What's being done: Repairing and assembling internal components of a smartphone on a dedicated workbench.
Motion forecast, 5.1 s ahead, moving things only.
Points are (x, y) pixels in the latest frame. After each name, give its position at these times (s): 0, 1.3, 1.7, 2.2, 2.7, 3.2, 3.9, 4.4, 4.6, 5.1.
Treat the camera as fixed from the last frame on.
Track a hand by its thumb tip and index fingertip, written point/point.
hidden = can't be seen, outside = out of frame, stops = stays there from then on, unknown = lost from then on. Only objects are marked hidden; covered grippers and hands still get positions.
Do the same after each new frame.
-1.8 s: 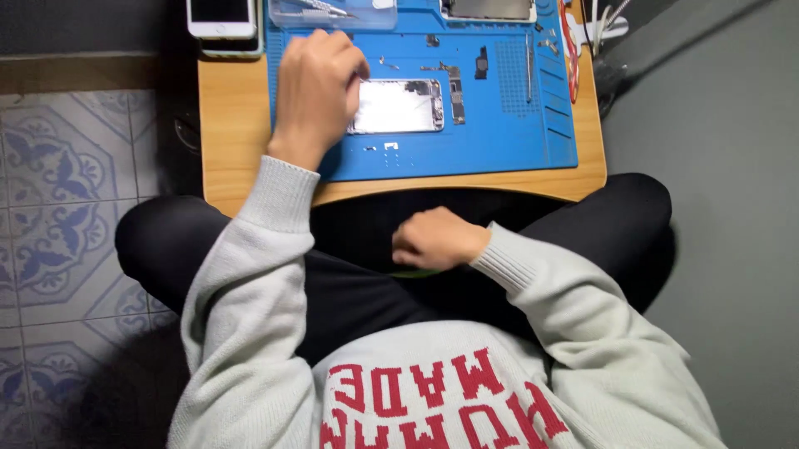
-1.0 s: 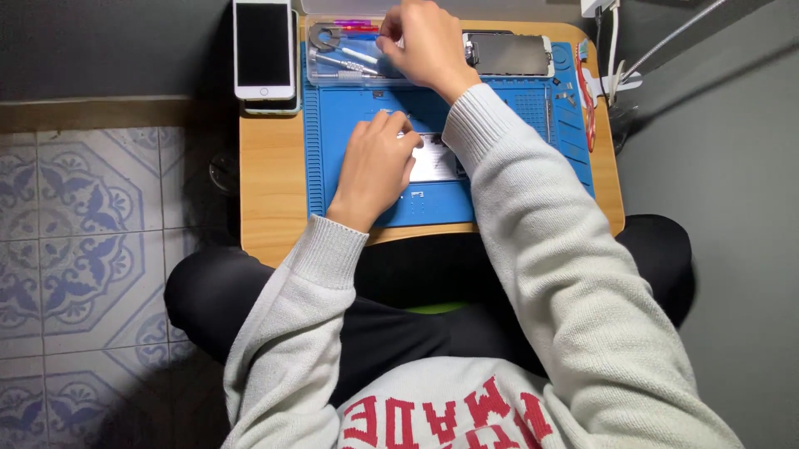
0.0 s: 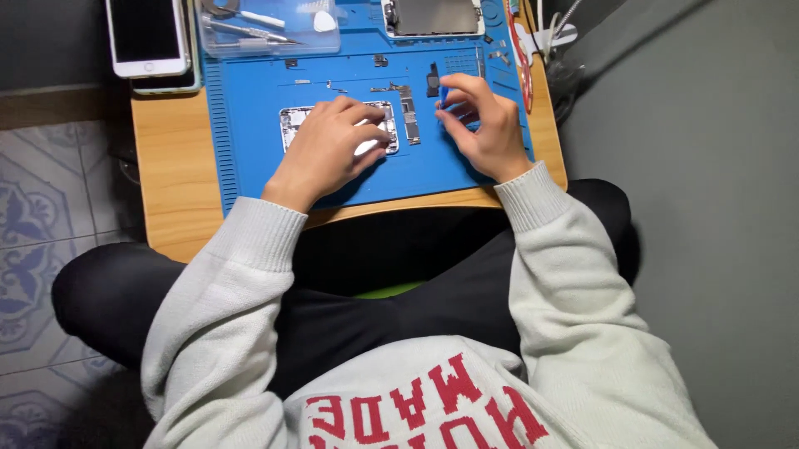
small blue screwdriver: (442, 102) (412, 128) (408, 134) (406, 132) (409, 136) (410, 131) (404, 138) (403, 128) (403, 131) (408, 127)
right hand: (443, 112)/(450, 82) (406, 127)/(411, 118) (404, 135)/(402, 123) (408, 129)/(401, 120) (408, 131)/(401, 123) (405, 125)/(401, 110) (400, 135)/(395, 125) (408, 131)/(399, 115) (401, 132)/(397, 116) (409, 129)/(399, 111)

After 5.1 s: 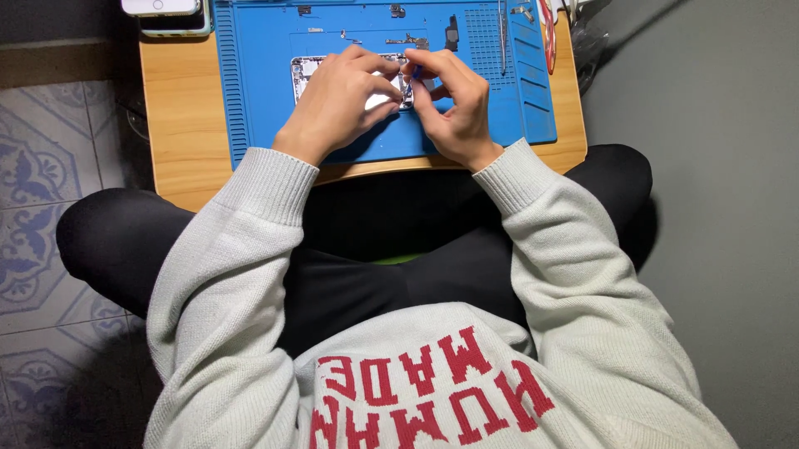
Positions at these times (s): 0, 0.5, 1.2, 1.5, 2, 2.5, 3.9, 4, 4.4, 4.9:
right hand: (413, 79)/(404, 56) (416, 78)/(408, 51) (410, 77)/(410, 50) (409, 79)/(409, 53) (403, 86)/(399, 66) (411, 78)/(403, 61) (411, 79)/(404, 55) (411, 79)/(402, 57) (411, 77)/(410, 46) (420, 70)/(425, 37)

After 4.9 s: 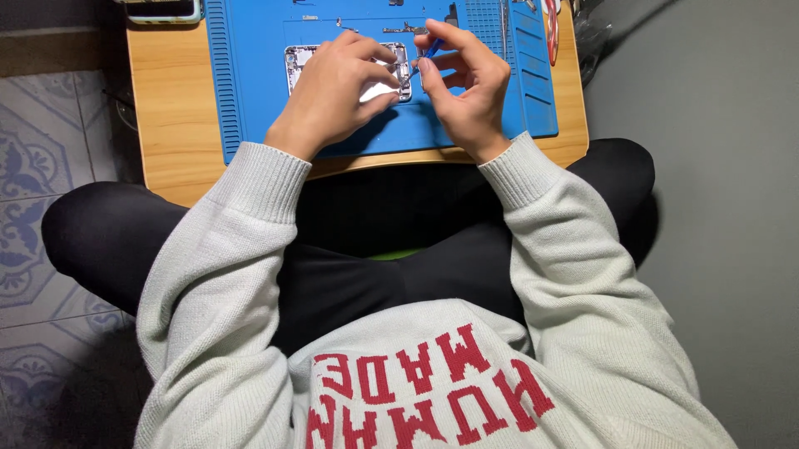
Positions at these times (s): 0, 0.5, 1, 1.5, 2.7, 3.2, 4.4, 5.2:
small blue screwdriver: (426, 56) (428, 52) (428, 54) (437, 48) (446, 45) outside outside hidden
metal tweezers: (503, 30) (503, 30) (503, 30) (503, 30) hidden hidden hidden (511, 15)
tiny metal phone bracket: hidden hidden hidden hidden hidden (391, 58) (371, 31) (364, 24)
left hand: (396, 99)/(395, 89) (399, 86)/(395, 89) (405, 92)/(397, 91) (394, 83)/(388, 83) (391, 71)/(388, 73) (394, 57)/(383, 65) (367, 36)/(370, 33) (364, 34)/(358, 20)
right hand: (422, 60)/(427, 25) (425, 56)/(436, 19) (424, 56)/(433, 23) (432, 47)/(445, 17) (441, 47)/(451, 46) outside outside outside

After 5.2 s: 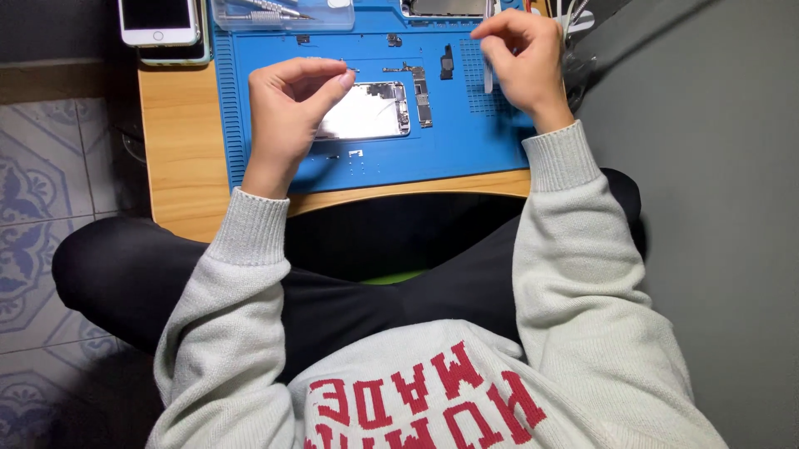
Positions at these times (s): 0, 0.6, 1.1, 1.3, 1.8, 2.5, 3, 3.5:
metal tweezers: (488, 57) (460, 63) (439, 87) stops
tiny metal phone bracket: (353, 71) (349, 83) (379, 101) (380, 105) (380, 104) (385, 103) stops
left hand: (353, 79)/(348, 67) (341, 83)/(346, 55) (371, 97)/(363, 60) (372, 101)/(365, 63) (375, 103)/(369, 67) (380, 101)/(379, 96) (378, 97)/(377, 110) (372, 97)/(373, 114)
right hand: (486, 41)/(470, 42) (439, 69)/(440, 64) (427, 82)/(426, 84) (416, 83)/(415, 90) (411, 85)/(411, 91) (420, 78)/(419, 84) (416, 80)/(417, 88) (414, 81)/(416, 91)

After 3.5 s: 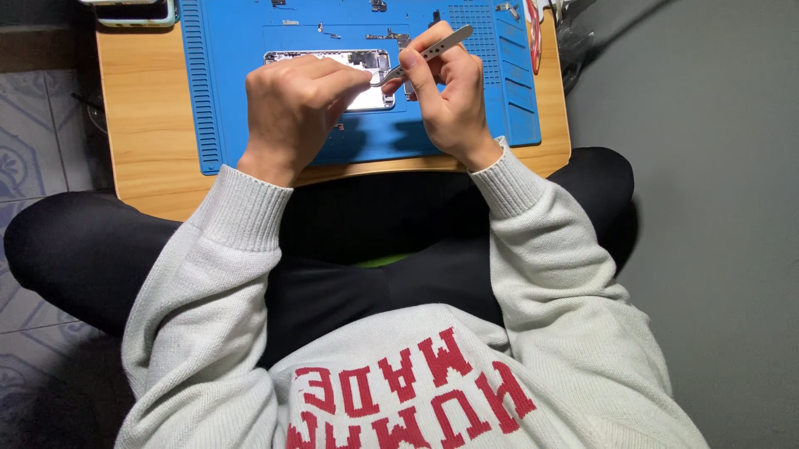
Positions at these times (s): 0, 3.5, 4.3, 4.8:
metal tweezers: (426, 55) (334, 118) (340, 111) (427, 47)
tiny metal phone bracket: (373, 81) (294, 129) (301, 125) hidden
right hand: (404, 50)/(406, 62) (315, 124)/(316, 117) (320, 115)/(319, 110) (421, 48)/(413, 48)

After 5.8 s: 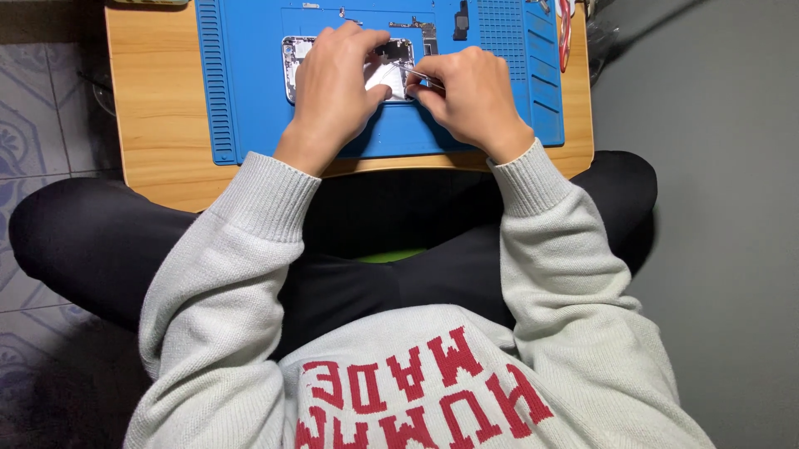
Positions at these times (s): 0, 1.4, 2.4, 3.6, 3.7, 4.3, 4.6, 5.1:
open silver phone housing: (348, 69) (366, 93) (358, 85) (393, 179) (395, 183) (389, 178) stops
metal tweezers: (427, 79) hidden (531, 32) (440, 104) (433, 116) (426, 115) stops
left hand: (383, 87)/(385, 39) (410, 124)/(405, 67) (407, 122)/(403, 70) (392, 126)/(388, 106) (393, 130)/(390, 112) (389, 135)/(376, 105) (386, 128)/(380, 100) (380, 134)/(373, 112)
right hand: (413, 86)/(414, 86) outside (541, 28)/(519, 23) (426, 106)/(424, 97) (417, 115)/(416, 107) (415, 116)/(411, 115) stops

